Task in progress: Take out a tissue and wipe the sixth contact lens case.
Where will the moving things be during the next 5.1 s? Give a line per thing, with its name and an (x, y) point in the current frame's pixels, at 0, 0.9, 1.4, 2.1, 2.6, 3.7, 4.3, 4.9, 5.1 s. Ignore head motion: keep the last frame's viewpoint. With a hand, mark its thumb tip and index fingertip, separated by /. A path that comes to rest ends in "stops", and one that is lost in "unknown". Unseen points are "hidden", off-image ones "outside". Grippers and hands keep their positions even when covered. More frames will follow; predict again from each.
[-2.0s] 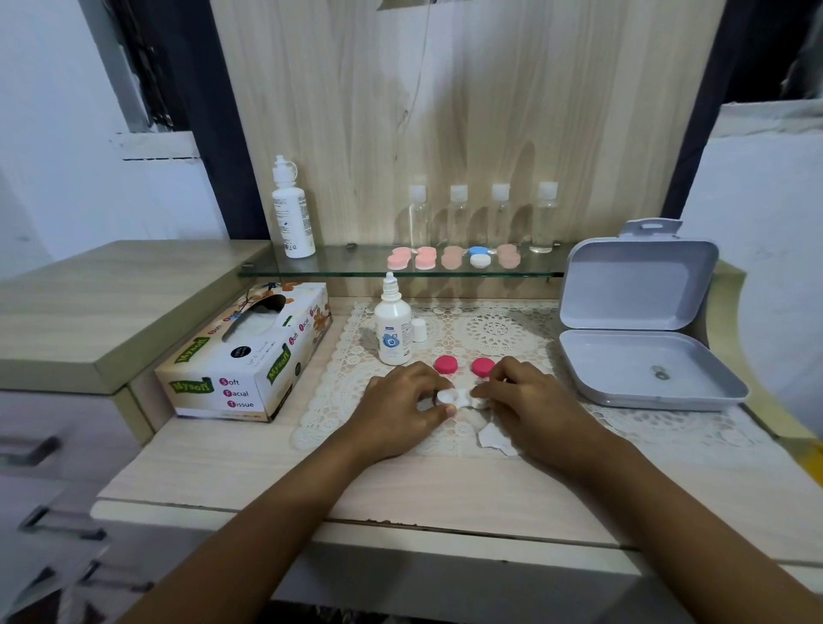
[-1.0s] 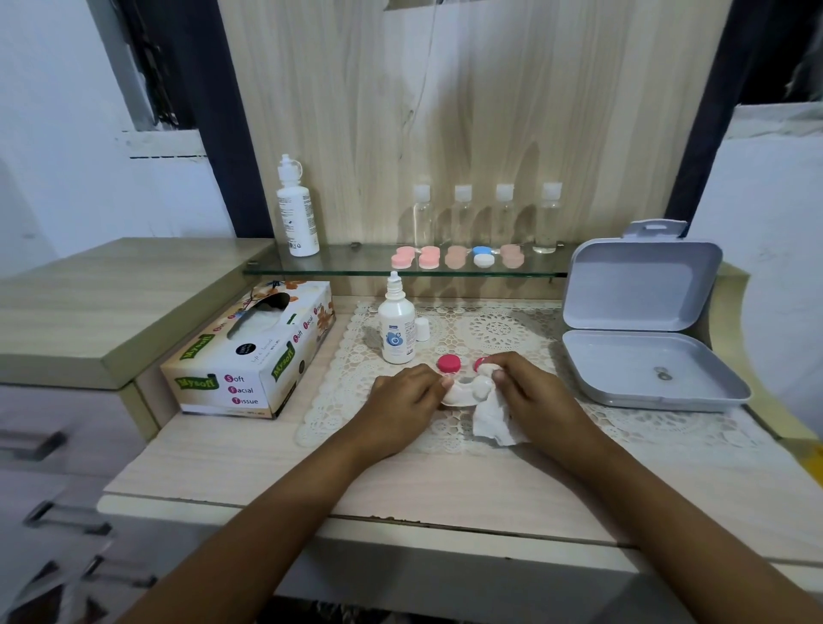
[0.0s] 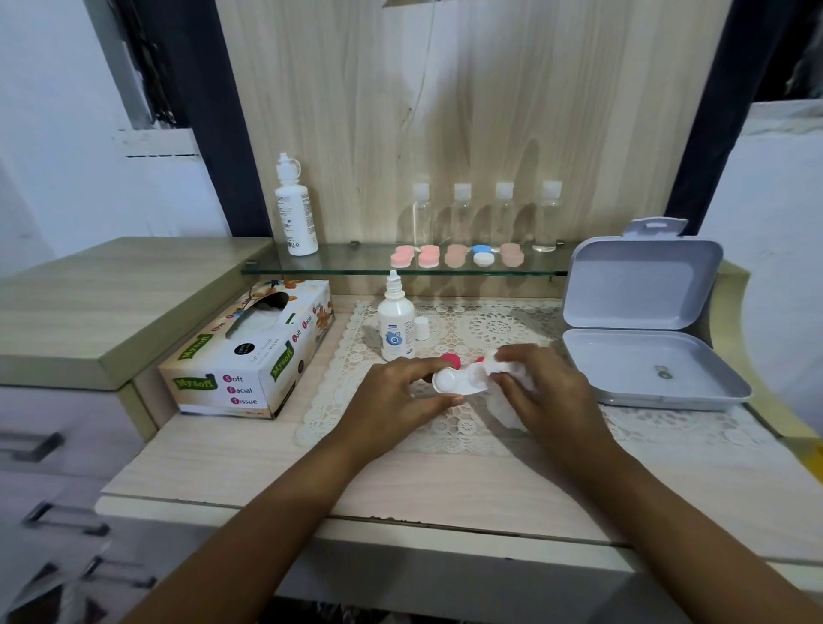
crumpled white tissue: (500, 381) (459, 385) (469, 378) (474, 379) (496, 414) (495, 395) (476, 362) (168, 434) (35, 512)
left hand: (460, 399)/(457, 364) (463, 401)/(466, 378) (459, 396)/(458, 364) (463, 403)/(458, 367) (457, 393)/(461, 361) (441, 384)/(445, 366) (407, 379)/(405, 335) (114, 504)/(120, 448) outside
right hand: (500, 372)/(499, 355) (466, 386)/(457, 378) (476, 389)/(468, 382) (482, 387)/(480, 379) (484, 377)/(487, 366) (495, 407)/(487, 390) (484, 356)/(474, 342) (182, 432)/(174, 411) (59, 509)/(46, 490)

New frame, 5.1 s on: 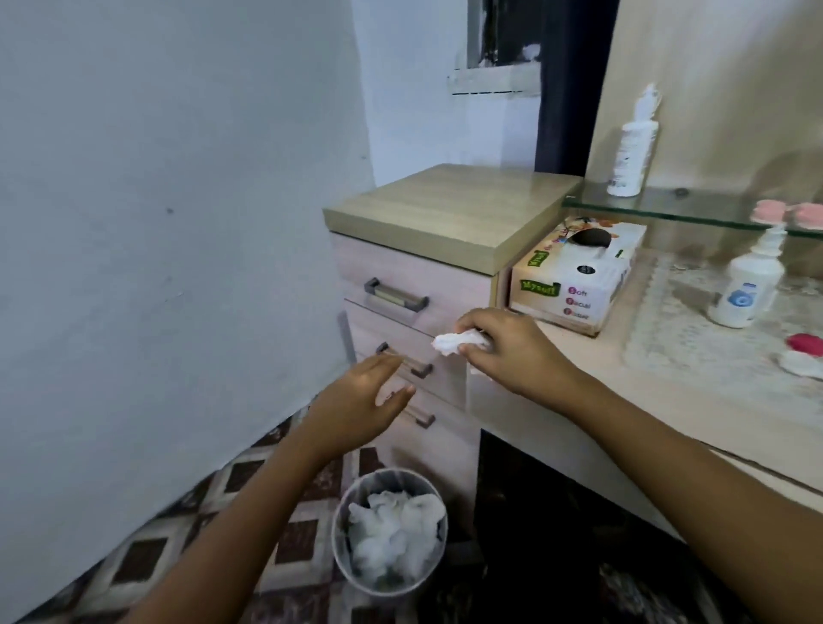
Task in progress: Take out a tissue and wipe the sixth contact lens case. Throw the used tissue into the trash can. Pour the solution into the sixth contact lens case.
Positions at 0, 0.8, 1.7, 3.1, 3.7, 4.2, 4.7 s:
crumpled white tissue: (459, 341) (376, 468) (372, 489) hidden hidden hidden hidden
white contact lens case base: (804, 364) (804, 364) (804, 364) (804, 364) (804, 364) outside (822, 370)
left hand: (419, 388)/(405, 361) (353, 487)/(347, 468) (350, 495)/(343, 472) (574, 259)/(553, 221) outside (812, 374)/(813, 346) (816, 318)/(799, 301)
right hand: (462, 345)/(453, 331) (382, 468)/(379, 457) (375, 486)/(377, 464) (592, 267)/(586, 221) outside outside outside

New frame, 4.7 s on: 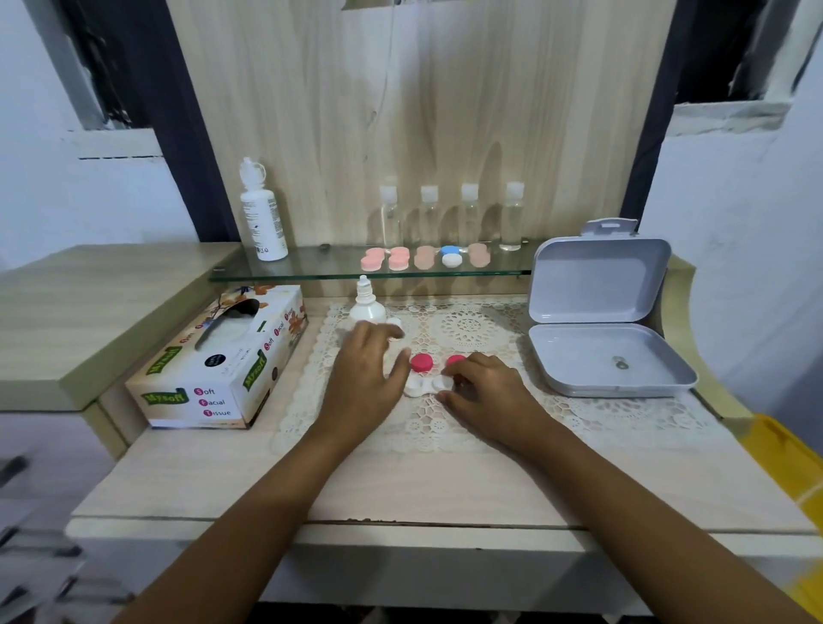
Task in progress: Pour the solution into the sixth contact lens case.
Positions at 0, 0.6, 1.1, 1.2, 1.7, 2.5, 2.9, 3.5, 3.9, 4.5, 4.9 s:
small white solution bottle with blue label: (368, 316) (365, 329) (369, 345) (371, 354) (372, 360) (375, 361) (383, 355) (402, 362) (402, 359) (398, 350) (357, 319)
left hand: (407, 348)/(398, 334) (386, 330)/(368, 313) (374, 364)/(374, 321) (370, 375)/(376, 332) (352, 379)/(373, 340) (354, 376)/(376, 339) (366, 370)/(383, 334) (384, 372)/(406, 340) (386, 372)/(403, 338) (391, 368)/(398, 329) (378, 322)/(352, 307)

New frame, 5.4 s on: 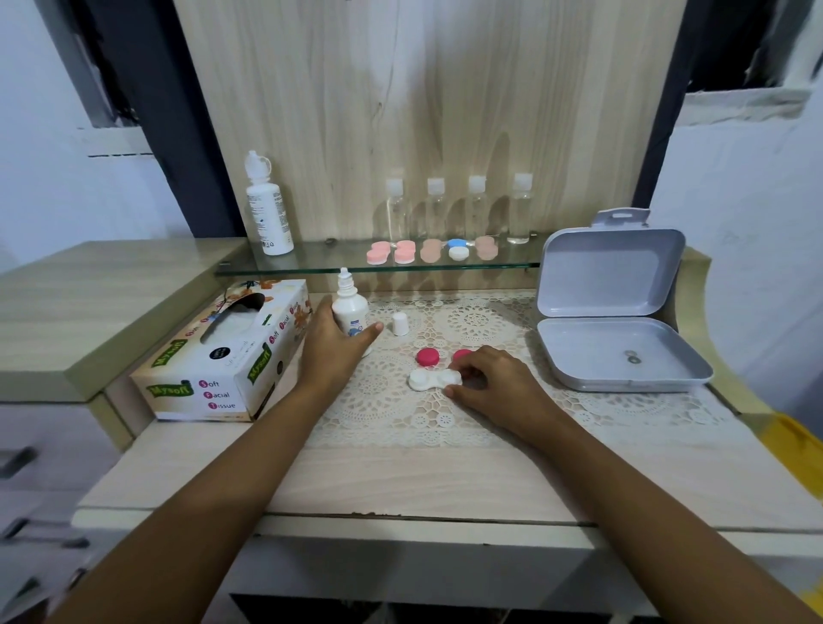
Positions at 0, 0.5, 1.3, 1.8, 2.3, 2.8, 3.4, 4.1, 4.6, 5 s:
hot pink lens case cap: (427, 356) (427, 356) (422, 356) (421, 376) stops
left hand: (385, 319)/(344, 303) (427, 332)/(416, 316) (428, 360)/(431, 347) (422, 382)/(438, 360) (432, 373)/(436, 354) (427, 375)/(428, 355) (419, 381)/(435, 356) (428, 384)/(428, 371) (428, 385)/(428, 370) (429, 384)/(429, 365)
right hand: (443, 385)/(447, 370) (442, 386)/(447, 369) (442, 387)/(446, 368) (442, 386)/(446, 371) (442, 385)/(446, 371) (442, 383)/(446, 370) (442, 381)/(445, 370) (443, 380)/(445, 367) (477, 353)/(466, 339) (463, 367)/(453, 361)

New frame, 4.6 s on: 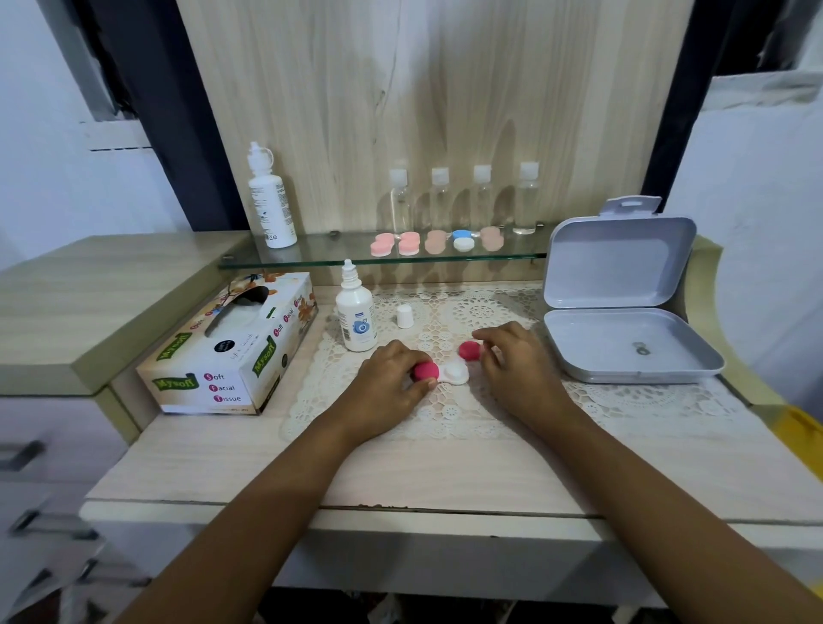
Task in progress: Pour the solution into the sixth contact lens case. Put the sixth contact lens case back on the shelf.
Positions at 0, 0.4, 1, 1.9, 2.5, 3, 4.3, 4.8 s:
white contact lens case base: (442, 373) (443, 373) (441, 376) (442, 377) (443, 377) (443, 377) (525, 243) (521, 241)
hot pink lens case cap: (426, 371) (427, 370) (426, 370) (427, 372) (427, 371) (427, 371) (521, 234) (519, 233)
hot pink lens case cap: (469, 350) (474, 355) (456, 370) (453, 373) (456, 371) (457, 371) (527, 243) (527, 242)
left hand: (434, 377)/(433, 362) (435, 377)/(434, 357) (437, 377)/(435, 360) (438, 377)/(437, 361) (438, 376)/(436, 362) (438, 377)/(437, 362) (436, 368)/(428, 336) (436, 369)/(427, 337)
right hand: (483, 345)/(472, 331) (469, 359)/(459, 353) (449, 375)/(445, 363) (447, 366)/(449, 359) (460, 353)/(467, 361) (450, 375)/(444, 364) (527, 240)/(540, 252) (532, 244)/(536, 249)

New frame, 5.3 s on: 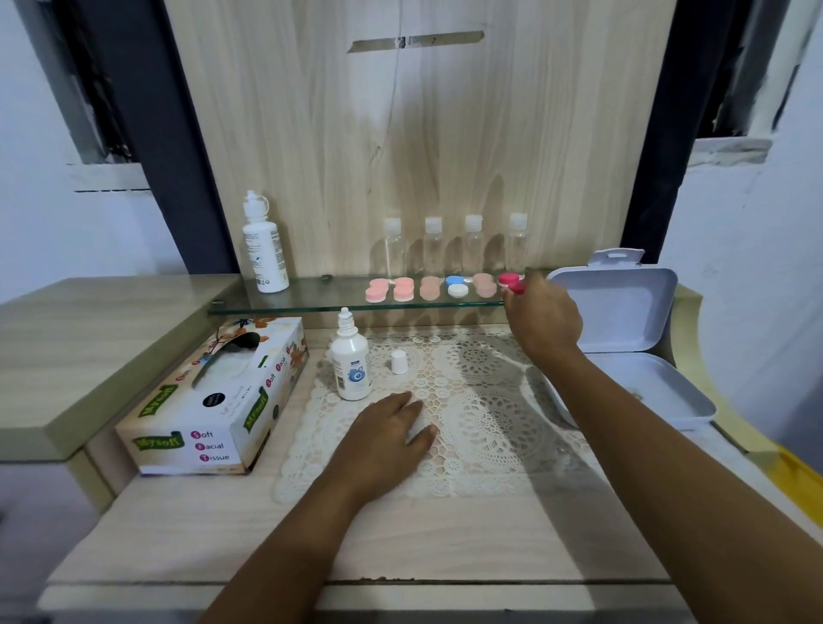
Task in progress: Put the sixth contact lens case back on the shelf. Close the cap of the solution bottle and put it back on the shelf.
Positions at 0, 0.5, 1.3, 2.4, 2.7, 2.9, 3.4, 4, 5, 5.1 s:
small white bottle cap: (399, 362) (399, 362) (399, 362) (346, 300) (344, 309) (347, 311) (345, 312) (346, 312) stops
left hand: (433, 419)/(423, 385) (407, 388)/(414, 380) (380, 362)/(342, 339) (373, 361)/(352, 347) stops
right hand: (512, 285)/(528, 285) (434, 404)/(440, 383) (434, 406)/(435, 391) (337, 302)/(334, 279) (336, 318)/(327, 292) (336, 323)/(335, 297) (343, 327)/(332, 302) (335, 314)/(329, 294) (337, 309)/(331, 284) (339, 300)/(342, 280)

